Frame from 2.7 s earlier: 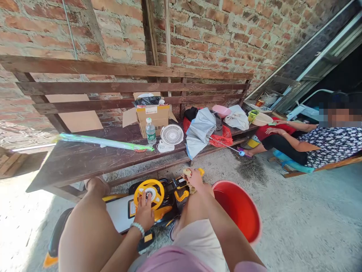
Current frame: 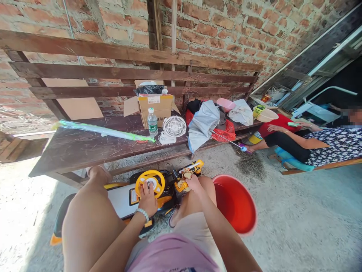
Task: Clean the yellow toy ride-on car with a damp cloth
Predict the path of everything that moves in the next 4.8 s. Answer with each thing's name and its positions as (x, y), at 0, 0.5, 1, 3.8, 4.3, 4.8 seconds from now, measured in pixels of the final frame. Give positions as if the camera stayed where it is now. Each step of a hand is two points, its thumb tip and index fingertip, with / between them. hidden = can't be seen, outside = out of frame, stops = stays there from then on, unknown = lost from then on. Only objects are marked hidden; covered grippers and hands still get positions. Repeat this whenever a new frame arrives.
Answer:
yellow-brown patterned cloth: (186, 179) (194, 171) hidden (185, 184) (185, 186) (186, 189)
right hand: (186, 179)/(184, 175) (194, 173)/(196, 168) unknown

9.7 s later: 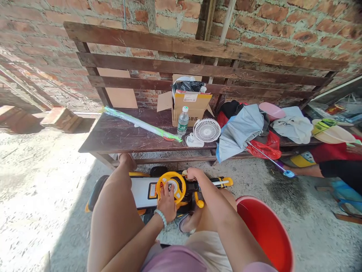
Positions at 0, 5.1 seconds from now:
yellow-brown patterned cloth: (185, 174) (182, 204)
right hand: (189, 180)/(187, 176) (178, 205)/(178, 197)

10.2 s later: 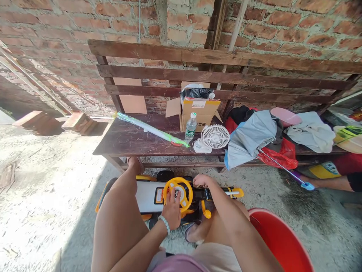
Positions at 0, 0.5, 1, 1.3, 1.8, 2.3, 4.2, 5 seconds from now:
yellow-brown patterned cloth: hidden hidden (192, 180) (190, 180) (189, 181) (186, 217) (190, 214) (170, 184)
left hand: (181, 211)/(179, 192) (182, 212)/(180, 192) (181, 212)/(180, 192) (179, 208)/(180, 190) (174, 207)/(181, 190) (174, 206)/(179, 188) (175, 205)/(172, 187) (177, 203)/(172, 185)

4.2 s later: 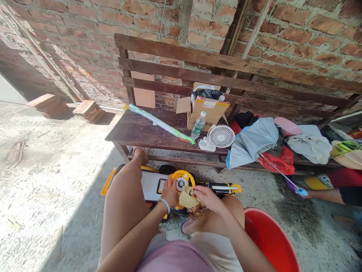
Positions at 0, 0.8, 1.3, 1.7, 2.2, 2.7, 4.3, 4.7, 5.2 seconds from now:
yellow-brown patterned cloth: (191, 203) (173, 176) (172, 176) (174, 175) (193, 180) (190, 174) (181, 204) (170, 177) (191, 186)
left hand: (177, 195)/(175, 179) (179, 193)/(175, 177) (177, 192)/(174, 177) (177, 192)/(174, 176) (176, 191)/(175, 176) (178, 191)/(176, 176) (170, 181)/(172, 181) (168, 181)/(172, 183) unknown
right hand: (193, 192)/(192, 192) (174, 173)/(176, 170) (182, 179)/(175, 175) (177, 180)/(179, 178) (187, 179)/(186, 176) (193, 180)/(191, 176) (188, 214)/(179, 204) (176, 184)/(170, 175) (192, 195)/(190, 185)

